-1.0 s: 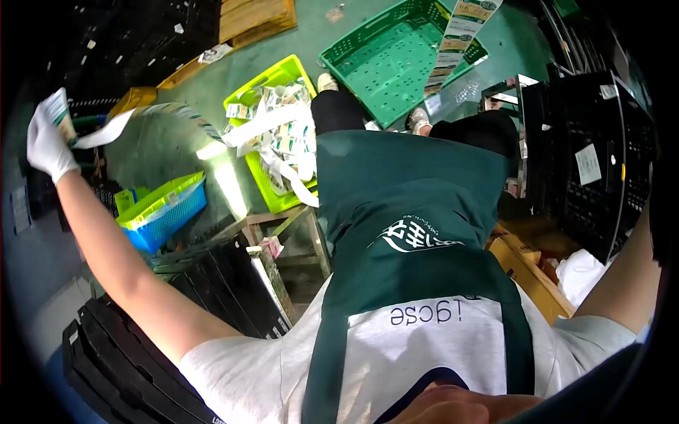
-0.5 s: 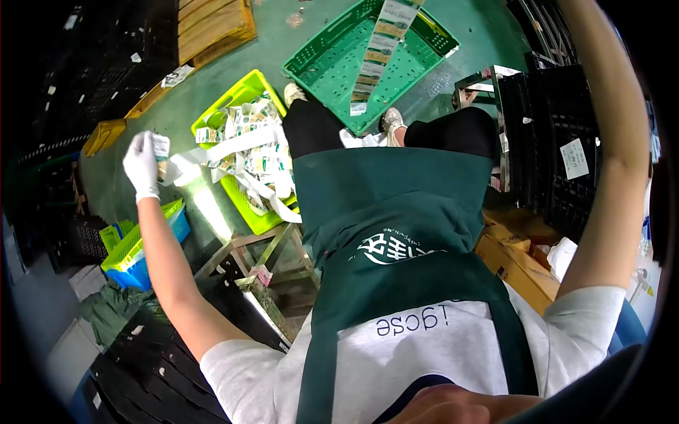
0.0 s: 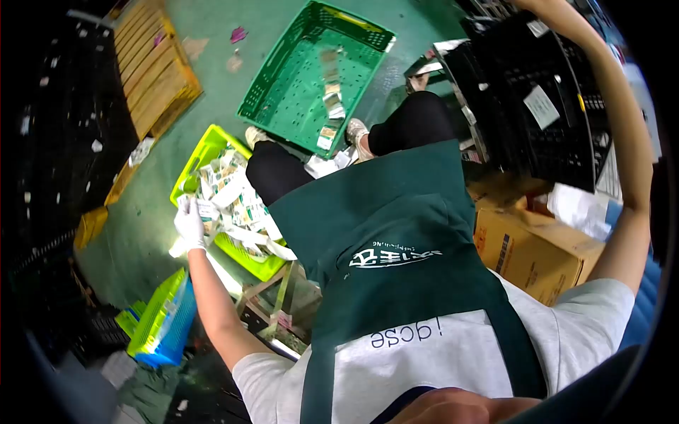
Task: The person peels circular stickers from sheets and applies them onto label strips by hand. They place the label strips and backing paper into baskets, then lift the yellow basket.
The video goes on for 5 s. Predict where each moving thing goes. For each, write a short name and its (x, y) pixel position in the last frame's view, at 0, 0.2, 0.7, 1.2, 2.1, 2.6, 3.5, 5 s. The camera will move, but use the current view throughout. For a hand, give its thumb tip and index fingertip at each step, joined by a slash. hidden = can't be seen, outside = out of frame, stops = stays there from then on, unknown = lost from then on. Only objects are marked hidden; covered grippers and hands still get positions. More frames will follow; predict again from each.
long label strip with white backing: (206, 215) (223, 197) (235, 210) hidden hidden hidden hidden hidden
single green and white label: hidden (593, 316) (570, 315) (500, 189) (367, 71) (370, 76) stops
bunch of white backing paper and labels: (330, 164) (330, 164) (330, 164) (330, 164) (330, 164) (330, 164) (300, 159) (273, 224)
left hand: (192, 200)/(191, 200) (223, 187)/(218, 182) (232, 185)/(230, 185) unknown
right hand: outside (643, 195)/(644, 174) (548, 336)/(573, 321) unknown

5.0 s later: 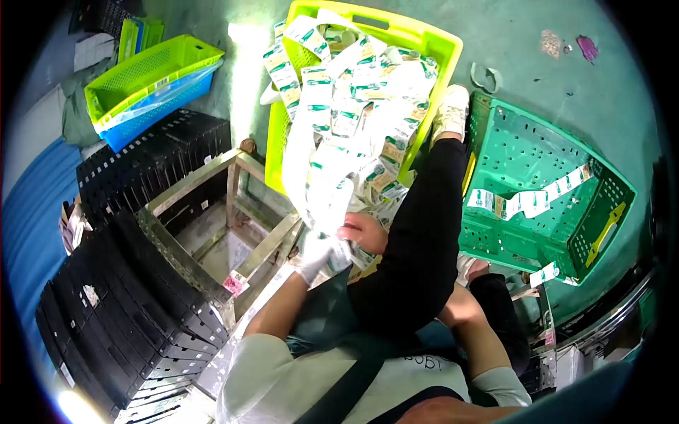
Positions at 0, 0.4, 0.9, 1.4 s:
yellow plastic basket of label strips: (355, 106) (355, 106) (357, 94) (315, 107)
bunch of white backing paper and labels: (342, 220) (347, 195) (343, 175) (284, 220)
left hand: (338, 233)/(339, 223) (291, 192)/(293, 183) (324, 194)/(336, 198) (221, 184)/(223, 184)
right hand: (343, 236)/(337, 221) (482, 232)/(477, 220) (409, 39)/(417, 27) (577, 51)/(595, 52)

